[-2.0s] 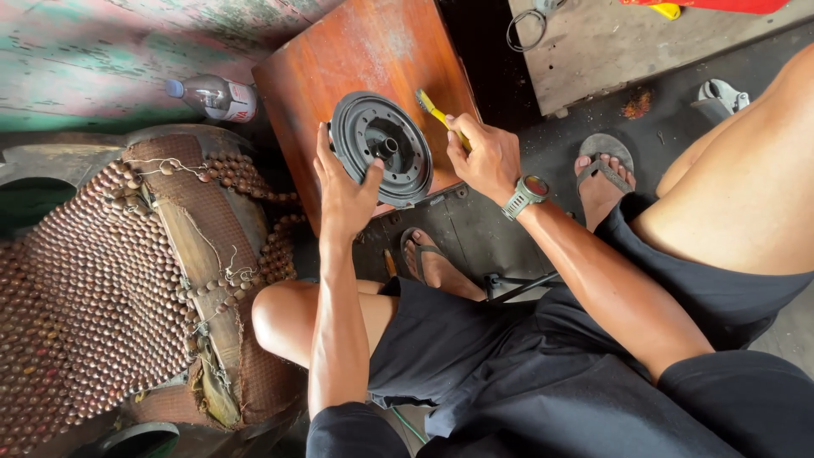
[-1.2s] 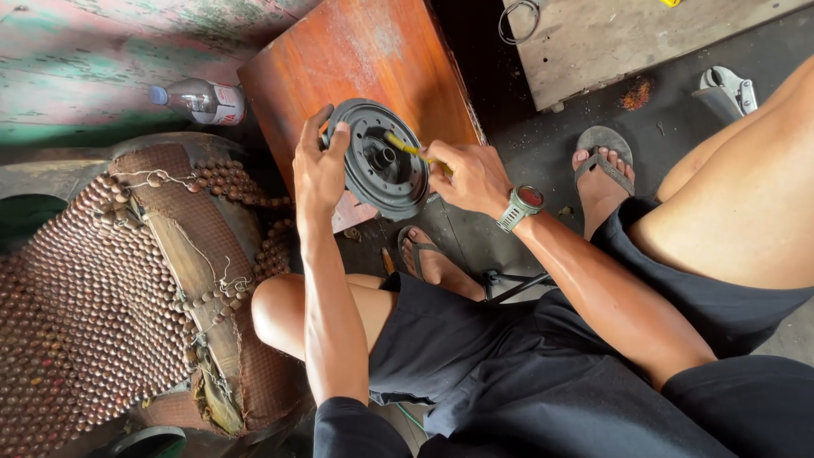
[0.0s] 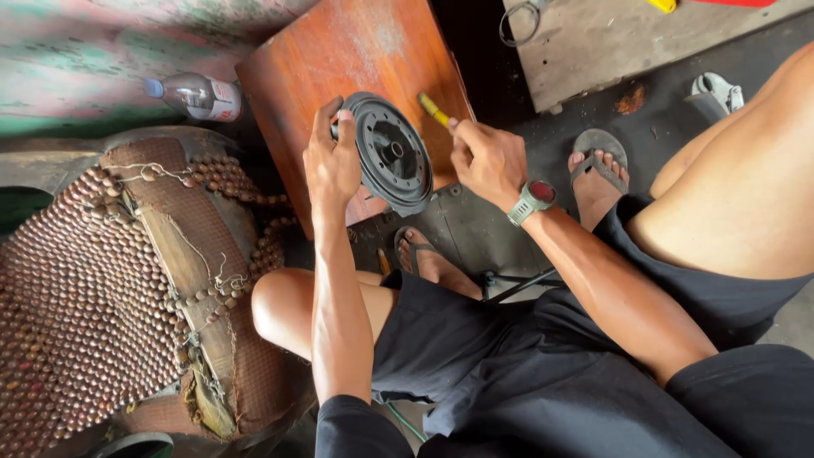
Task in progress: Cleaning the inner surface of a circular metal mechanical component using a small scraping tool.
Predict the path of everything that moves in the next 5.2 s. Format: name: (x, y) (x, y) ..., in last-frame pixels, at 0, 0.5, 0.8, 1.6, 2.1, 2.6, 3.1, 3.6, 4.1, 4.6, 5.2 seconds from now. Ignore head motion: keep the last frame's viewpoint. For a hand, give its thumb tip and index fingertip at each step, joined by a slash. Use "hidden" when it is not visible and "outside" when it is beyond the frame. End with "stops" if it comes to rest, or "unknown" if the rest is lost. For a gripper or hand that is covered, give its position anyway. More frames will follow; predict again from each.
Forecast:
round gray metal flywheel: (388, 151) (386, 151) (390, 151) (388, 153) (389, 154) (390, 153) (390, 156) (389, 150) (387, 168) (387, 160) (382, 156)
small yellow-handled brush: (443, 118) (413, 149) (436, 126) (419, 137) (409, 138) (429, 113) (410, 144) (437, 115) (433, 134) (414, 149) (432, 120)
left hand: (344, 113)/(342, 98) (344, 111)/(341, 97) (345, 111)/(343, 98) (342, 113)/(342, 99) (339, 113)/(342, 99) (338, 111)/(342, 100) (333, 113)/(341, 104) (399, 165)/(331, 133) (367, 151)/(327, 140) (356, 123)/(334, 123) (345, 118)/(333, 123)
right hand: (457, 144)/(460, 151) (433, 170)/(438, 175) (451, 151)/(457, 156) (439, 154)/(445, 163) (434, 151)/(438, 161) (447, 135)/(448, 140) (429, 155)/(437, 164) (450, 130)/(446, 125) (446, 146)/(448, 147) (438, 165)/(429, 163) (449, 138)/(450, 142)

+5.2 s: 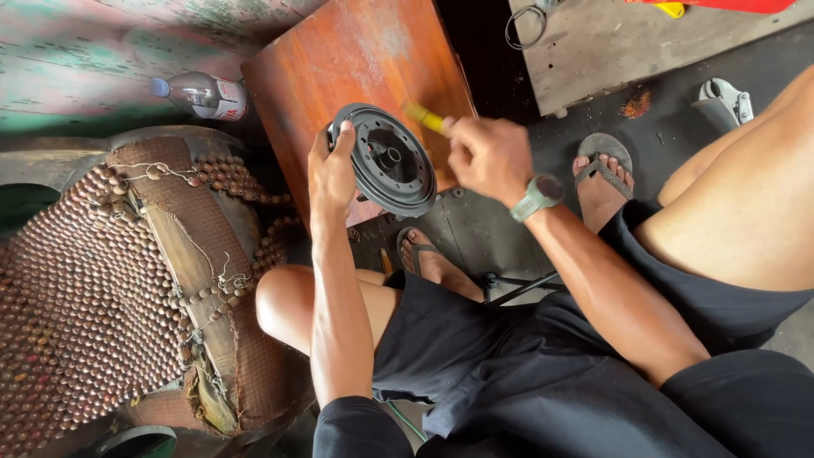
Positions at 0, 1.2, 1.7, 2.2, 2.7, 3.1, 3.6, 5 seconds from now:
round gray metal flywheel: (385, 159) (384, 158) (387, 159) (387, 155) (387, 133) (388, 153) stops
small yellow-handled brush: (436, 123) (408, 148) (414, 140) (432, 119) (420, 141) (420, 160) (416, 161) (443, 120)
left hand: (349, 121)/(337, 125) (347, 119)/(340, 124) (350, 120)/(342, 122) (343, 114)/(329, 116) (391, 136)/(343, 114) (367, 134)/(345, 129) (356, 112)/(346, 118) (359, 113)/(351, 123)
right hand: (453, 141)/(453, 145) (429, 161)/(436, 167) (441, 154)/(444, 163) (449, 139)/(452, 144) (437, 150)/(438, 157) (444, 171)/(435, 174) (438, 177)/(425, 170) (456, 131)/(463, 144)

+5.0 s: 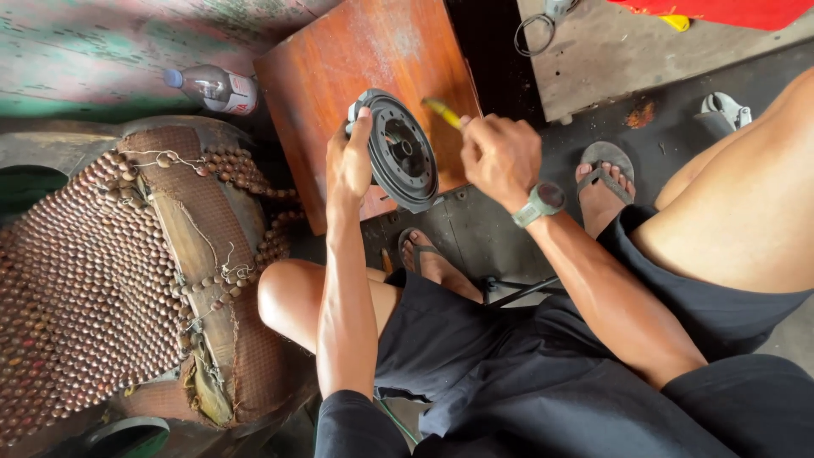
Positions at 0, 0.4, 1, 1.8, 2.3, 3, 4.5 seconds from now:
small yellow-handled brush: (452, 118) (450, 120) (444, 128) (453, 128) (450, 121) (461, 135) (435, 151)
left hand: (371, 105)/(361, 117) (373, 108)/(360, 118) (370, 105)/(357, 120) (377, 110)/(357, 120) (368, 109)/(352, 121) (366, 113)/(359, 120) (335, 118)/(335, 115)
right hand: (464, 130)/(471, 143) (463, 133)/(470, 146) (450, 139)/(456, 149) (467, 141)/(466, 148) (461, 135)/(466, 145) (476, 149)/(476, 143) (450, 161)/(446, 154)

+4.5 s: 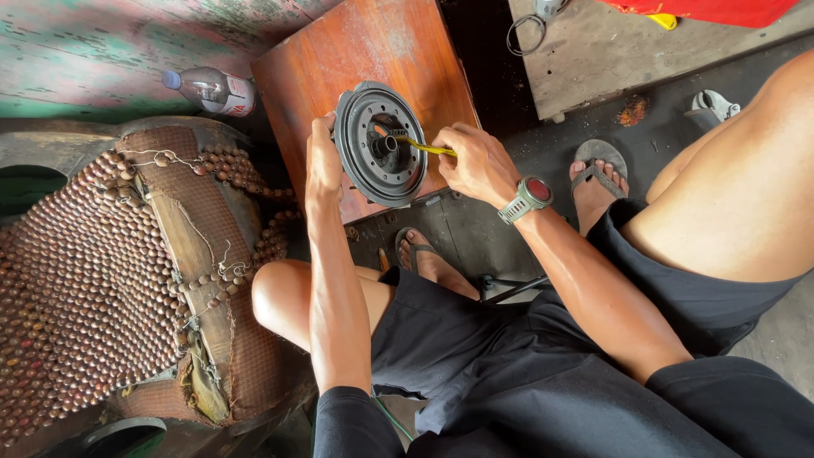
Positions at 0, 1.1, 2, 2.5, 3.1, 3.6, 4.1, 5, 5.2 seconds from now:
round gray metal flywheel: (382, 144) (394, 136) (401, 137) (403, 139) (403, 144) (398, 145) (389, 144) (386, 140) (383, 139)
small yellow-handled brush: (429, 149) (429, 130) (435, 135) (435, 142) (437, 141) (443, 148) (427, 147) (422, 152) (416, 159)
left hand: (330, 115)/(331, 114) (368, 98)/(370, 90) (385, 104)/(384, 100) (390, 107)/(387, 97) (387, 120)/(383, 103) (383, 122)/(386, 103) (363, 112)/(375, 103) (353, 106)/(360, 130) (347, 106)/(364, 122)
right hand: (444, 159)/(440, 151) (449, 139)/(451, 150) (445, 150)/(452, 155) (447, 157)/(450, 163) (448, 154)/(455, 159) (464, 161)/(466, 166) (448, 159)/(450, 166) (441, 166)/(438, 164) (427, 184)/(420, 163)

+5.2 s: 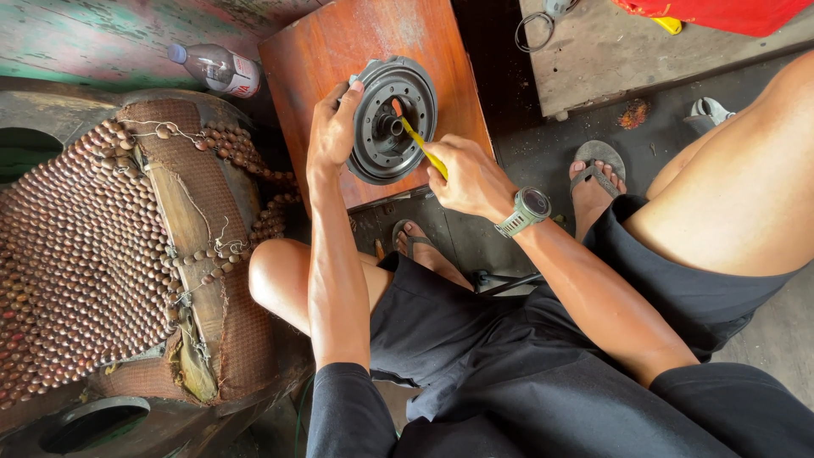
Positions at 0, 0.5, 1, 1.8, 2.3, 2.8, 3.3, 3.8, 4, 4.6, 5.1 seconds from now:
small yellow-handled brush: (421, 144) (416, 147) (409, 152) (408, 154) (405, 155) (400, 161) (397, 167) (404, 161) (402, 167) (433, 174) (407, 175)
left hand: (357, 83)/(373, 102) (350, 84)/(351, 81) (353, 89)/(370, 92) (361, 91)/(355, 86) (362, 94)/(369, 108) (354, 94)/(366, 108) (350, 100)/(363, 112) (344, 105)/(360, 102) (355, 108)/(362, 110) (359, 110)/(368, 107) (363, 111)/(370, 109)
right hand: (431, 169)/(425, 148) (413, 162)/(415, 145) (409, 168)/(413, 164) (407, 168)/(411, 166) (404, 177)/(403, 174) (396, 193)/(401, 193) (396, 192)/(400, 197) (403, 179)/(407, 177) (396, 190)/(404, 181) (433, 178)/(435, 178) (407, 190)/(412, 196)

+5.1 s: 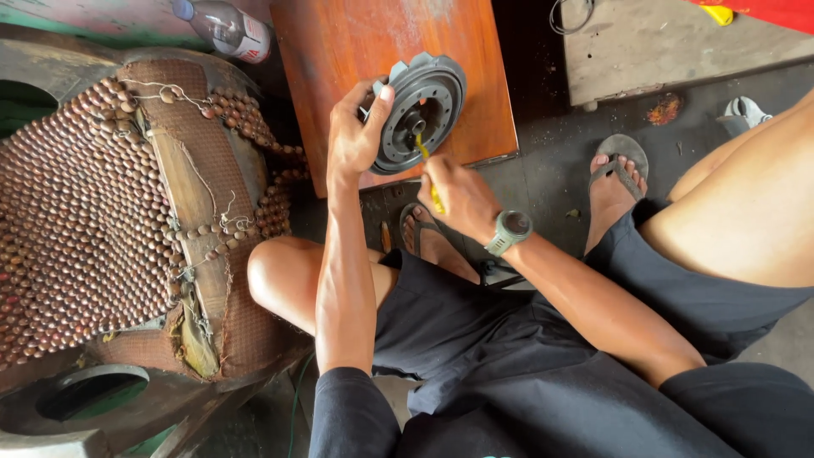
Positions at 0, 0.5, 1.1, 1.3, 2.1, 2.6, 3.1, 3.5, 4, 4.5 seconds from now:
round gray metal flywheel: (415, 113) (415, 112) (418, 117) (419, 115) (392, 106) (400, 115) (398, 114) (411, 115) stops
small yellow-handled brush: (426, 160) (427, 157) (435, 164) (436, 161) (486, 116) (472, 100) (474, 91) (514, 112) stops
left hand: (389, 89)/(394, 87) (389, 90)/(395, 86) (392, 95)/(398, 90) (390, 91)/(395, 82) (355, 73)/(351, 89) (360, 89)/(354, 106) (372, 83)/(351, 80) (449, 64)/(431, 24) (576, 120)/(576, 75) (559, 126)/(568, 76)
right hand: (425, 177)/(430, 183) (424, 172)/(428, 175) (435, 172)/(426, 154) (435, 180)/(421, 159) (481, 134)/(479, 124) (467, 152)/(471, 115) (476, 147)/(480, 113) (514, 127)/(507, 85) (624, 70)/(625, 27) (635, 52)/(633, 22)

